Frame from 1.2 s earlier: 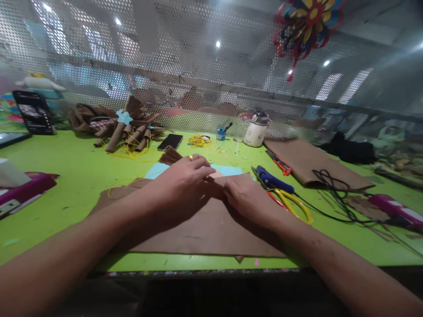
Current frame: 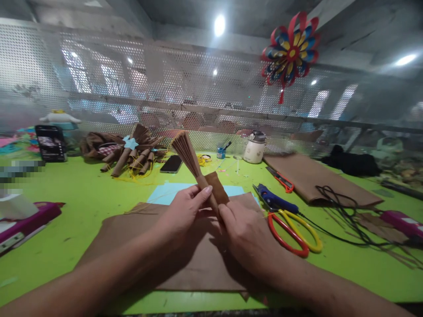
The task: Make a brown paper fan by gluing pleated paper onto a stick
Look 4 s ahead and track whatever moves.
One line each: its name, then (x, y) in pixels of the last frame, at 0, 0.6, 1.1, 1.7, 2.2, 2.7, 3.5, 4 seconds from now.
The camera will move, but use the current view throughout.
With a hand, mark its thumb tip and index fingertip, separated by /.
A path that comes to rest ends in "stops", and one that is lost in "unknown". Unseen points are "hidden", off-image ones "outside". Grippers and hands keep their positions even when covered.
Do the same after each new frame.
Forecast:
pleated brown paper fan with yellow string: (206, 186) (220, 196) (221, 197) (215, 192) (204, 183) (201, 185) (199, 181) (205, 183)
left hand: (216, 188)/(221, 193) (232, 205)/(235, 209) (233, 202)/(238, 207) (225, 194)/(228, 194) (214, 184)/(213, 182) (208, 181)/(213, 183) (203, 180)/(206, 181) (209, 185)/(214, 183)
right hand: (221, 224)/(221, 226) (233, 195)/(222, 192) (234, 197)/(225, 190) (235, 193)/(231, 191) (209, 223)/(211, 225) (209, 223)/(213, 248) (213, 222)/(213, 240) (217, 217)/(211, 230)

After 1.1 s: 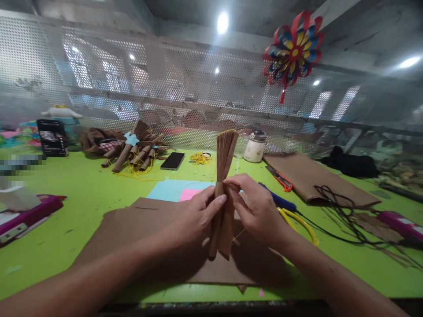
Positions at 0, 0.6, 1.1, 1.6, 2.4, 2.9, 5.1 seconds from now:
pleated brown paper fan with yellow string: (220, 193) (214, 188) (204, 179) (201, 180) (198, 177) (205, 179) (199, 187)
left hand: (232, 198)/(236, 202) (224, 189)/(227, 190) (213, 180)/(213, 178) (207, 177)/(213, 179) (203, 176)/(206, 177) (209, 181)/(214, 179) (203, 181)/(204, 181)
right hand: (233, 193)/(224, 186) (234, 189)/(230, 187) (208, 218)/(210, 220) (207, 217)/(211, 242) (212, 217)/(212, 234) (216, 212)/(209, 225) unknown

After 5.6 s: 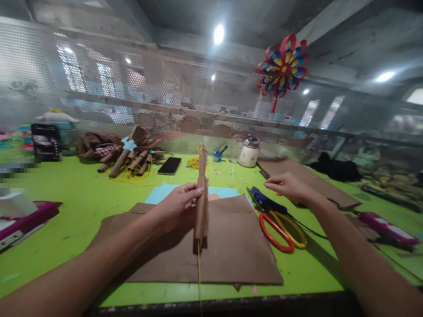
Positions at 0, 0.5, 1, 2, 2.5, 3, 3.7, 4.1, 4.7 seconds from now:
pleated brown paper fan with yellow string: (202, 194) (204, 197) (205, 203) (213, 204) (212, 204) (212, 203) stops
blue hot glue gun: (266, 202) (263, 199) (270, 179) (253, 189) (254, 189) (252, 194) (255, 186) stops
left hand: (207, 191)/(208, 189) (208, 195)/(209, 191) (211, 199)/(212, 198) (217, 203)/(222, 201) (218, 204)/(222, 202) (218, 203)/(222, 201) stops
right hand: (266, 185)/(264, 189) (274, 206)/(264, 203) (270, 185)/(267, 189) (261, 192)/(256, 203) (263, 193)/(256, 202) (261, 197)/(256, 211) (264, 190)/(256, 198) (263, 191)/(255, 198) (266, 192)/(255, 197)

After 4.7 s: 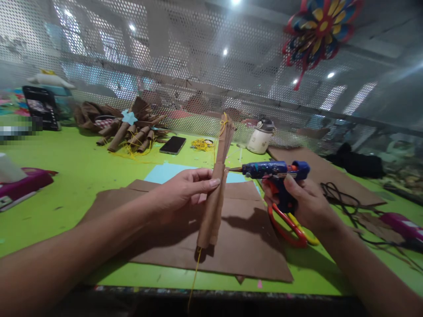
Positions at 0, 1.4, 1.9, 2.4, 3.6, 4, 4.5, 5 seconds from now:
pleated brown paper fan with yellow string: (217, 183) (213, 179) (213, 181) (213, 180) (212, 183) (220, 189) (224, 190) (228, 193)
blue hot glue gun: (276, 172) (271, 176) (266, 178) (269, 180) (272, 176) (277, 167) (251, 178) (249, 177)
left hand: (222, 184)/(227, 181) (221, 184)/(226, 176) (218, 180)/(224, 175) (218, 180)/(222, 172) (217, 184)/(224, 173) (225, 189)/(234, 178) (230, 196)/(239, 189) (233, 201)/(242, 191)
right hand: (283, 179)/(269, 184) (278, 183)/(263, 192) (272, 185)/(264, 201) (273, 187)/(267, 203) (273, 184)/(267, 201) (261, 175)/(262, 180) (235, 183)/(235, 192) (236, 184)/(232, 194)

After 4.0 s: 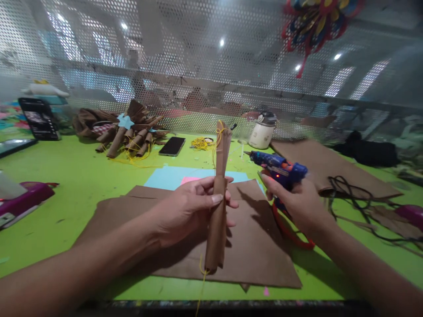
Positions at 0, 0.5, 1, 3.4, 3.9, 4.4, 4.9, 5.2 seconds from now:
pleated brown paper fan with yellow string: (219, 195) (222, 199) (227, 201) (217, 188) (201, 181) (201, 181) (203, 185) (203, 188)
blue hot glue gun: (280, 167) (252, 181) (249, 182) hidden (268, 176) (265, 178) (255, 189) (255, 188)
left hand: (224, 196)/(234, 182) (229, 205)/(238, 196) (233, 210)/(242, 198) (224, 193)/(232, 181) (207, 182)/(208, 170) (207, 181)/(211, 172) (209, 182)/(213, 175) (210, 184)/(214, 175)
right hand: (263, 177)/(264, 181) (234, 189)/(235, 196) (235, 191)/(233, 200) unknown

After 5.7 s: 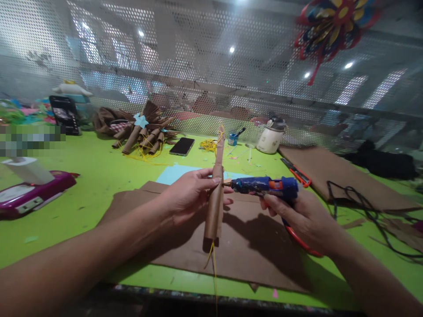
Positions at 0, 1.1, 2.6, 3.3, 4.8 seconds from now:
right hand: (265, 197)/(268, 211) (265, 198)/(269, 208) (266, 200)/(274, 214) stops

